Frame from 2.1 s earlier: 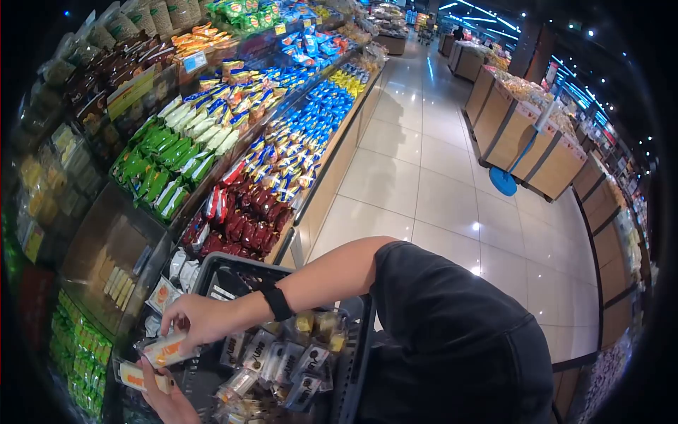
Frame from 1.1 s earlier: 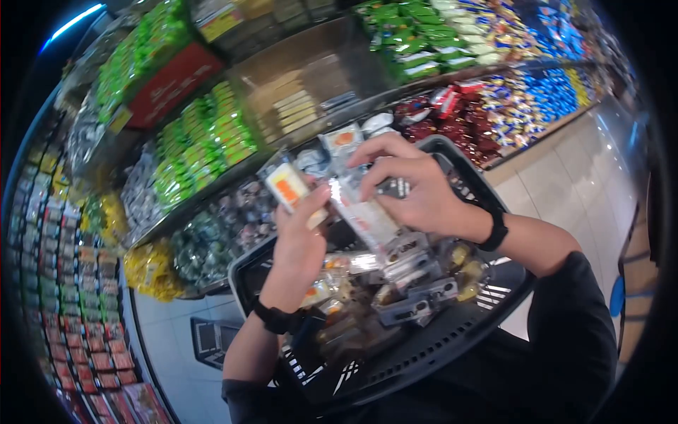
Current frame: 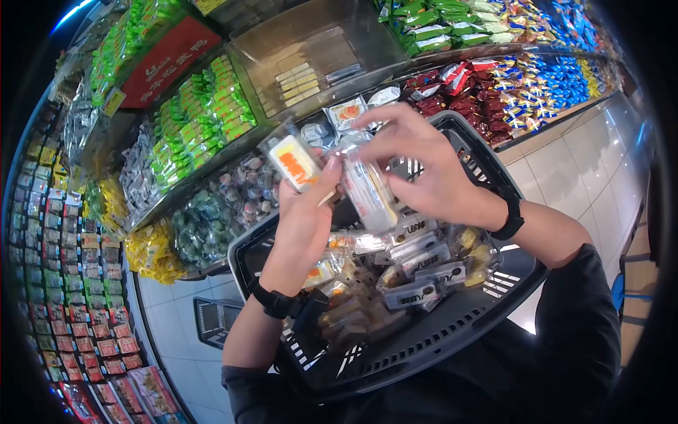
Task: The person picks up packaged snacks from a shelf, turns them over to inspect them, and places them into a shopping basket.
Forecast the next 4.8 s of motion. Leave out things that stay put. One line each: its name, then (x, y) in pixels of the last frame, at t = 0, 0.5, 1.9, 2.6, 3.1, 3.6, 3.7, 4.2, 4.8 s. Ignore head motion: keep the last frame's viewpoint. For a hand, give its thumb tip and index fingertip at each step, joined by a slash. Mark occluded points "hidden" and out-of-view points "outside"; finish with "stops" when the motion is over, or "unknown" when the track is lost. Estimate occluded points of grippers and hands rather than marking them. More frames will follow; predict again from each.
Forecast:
white snack bar pack with orange lettering: (368, 193) (358, 145) (363, 162) (334, 51) (281, 68) (288, 67) stops
white snack bar pack with orange lettering: (299, 165) (295, 178) (323, 172) (345, 179) (325, 162) (314, 160) (304, 162) (335, 183) (296, 66)
left hand: (329, 164)/(322, 153) (280, 151)/(299, 148) (344, 179)/(357, 160) (337, 159)/(375, 171) (322, 145)/(358, 160) (307, 146)/(338, 144) (294, 146)/(327, 137) (333, 160)/(356, 156) (328, 157)/(287, 133)
right hand: (374, 176)/(361, 155) (383, 160)/(374, 136) (389, 134)/(375, 112) (325, 40)/(331, 48) (283, 61)/(274, 60) (279, 56)/(278, 55) (275, 44)/(275, 43) (315, 145)/(323, 124) (315, 65)/(304, 52)

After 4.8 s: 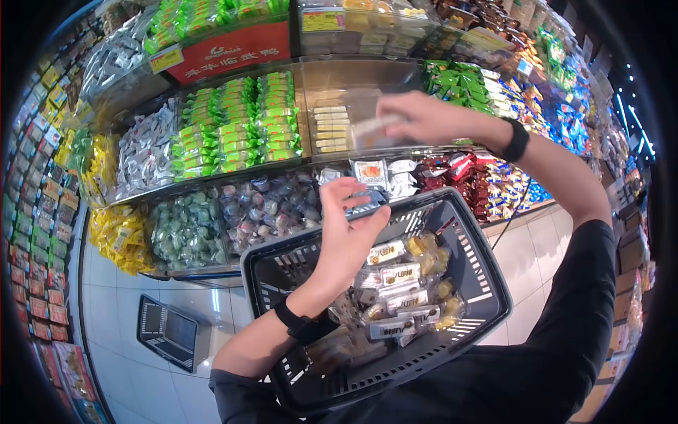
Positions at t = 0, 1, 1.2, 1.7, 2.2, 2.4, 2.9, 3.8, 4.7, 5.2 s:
white snack bar pack with orange lettering: (376, 129) (326, 103) stops
white snack bar pack with orange lettering: hidden hidden hidden hidden hidden hidden hidden hidden (403, 228) (419, 215)
left hand: (390, 212)/(358, 181) (396, 222)/(391, 203) (399, 222)/(394, 204) (401, 223)/(396, 204) (400, 226)/(397, 206) (400, 222)/(395, 204) (370, 204)/(374, 188) (360, 209)/(364, 204) (380, 213)/(394, 216) (381, 213)/(389, 224)
right hand: (390, 135)/(382, 119) (334, 92)/(342, 85) (334, 96)/(343, 106) (333, 94)/(340, 109) (346, 104)/(341, 111) (346, 109)/(343, 110) (408, 216)/(417, 213) (325, 333)/(315, 318) (405, 232)/(389, 240) (424, 205)/(402, 209)

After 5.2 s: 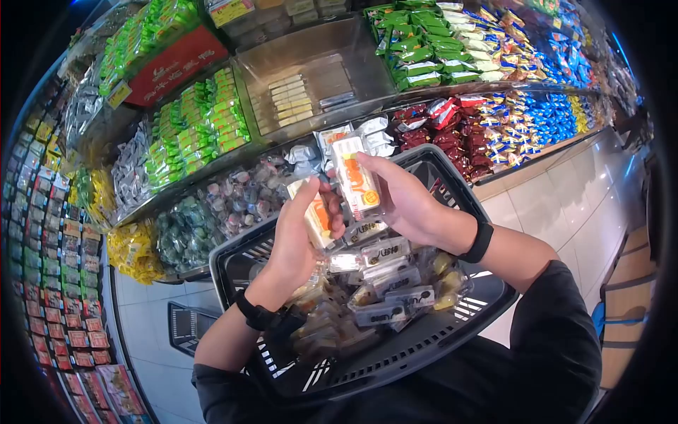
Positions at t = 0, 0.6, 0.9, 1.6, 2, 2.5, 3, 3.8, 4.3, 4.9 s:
white snack bar pack with orange lettering: (356, 175) (354, 163) (345, 162) (318, 170) (318, 176) (270, 58) (277, 72) stops
white snack bar pack with orange lettering: (315, 214) (296, 209) (287, 208) (262, 201) (264, 199) (281, 207) (283, 189) (283, 192) (265, 200) (287, 167)
left hand: (310, 181)/(327, 191) (329, 191)/(316, 184) (313, 185)/(301, 182) (263, 172)/(263, 174) (267, 171)/(270, 175) (299, 181)/(296, 179) (311, 177)/(310, 174) (287, 162)/(303, 162) (231, 158)/(281, 138) (261, 177)/(257, 156)
right hand: (357, 161)/(335, 172) (371, 145)/(359, 136) (381, 130)/(360, 132) (366, 166)/(372, 167) (357, 176)/(360, 152) (285, 67)/(288, 58) (293, 73)/(287, 72) (287, 72)/(276, 68) (281, 124)/(296, 128) (324, 188)/(322, 161)

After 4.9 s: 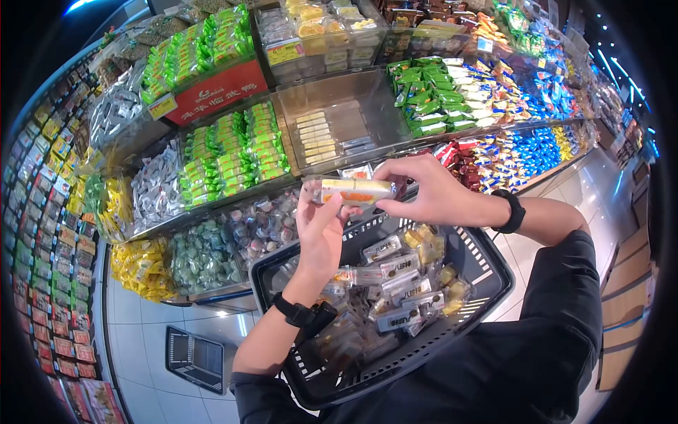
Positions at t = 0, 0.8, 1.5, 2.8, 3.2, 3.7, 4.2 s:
white snack bar pack with orange lettering: (356, 191) (304, 105) (303, 114) hidden hidden (307, 113) (307, 113)
white snack bar pack with orange lettering: hidden hidden hidden hidden (324, 293) (381, 238) (376, 217)
left hand: (334, 197)/(329, 181) (380, 216)/(385, 192) (383, 215)/(392, 203) (341, 207)/(346, 204) (330, 199)/(336, 193) (360, 213)/(360, 212) (349, 202)/(354, 206)
right hand: (382, 207)/(378, 188) (316, 104)/(314, 104) (308, 110)/(307, 111) (322, 305)/(309, 291) (328, 296)/(315, 289) (378, 227)/(361, 201) (378, 231)/(379, 228)

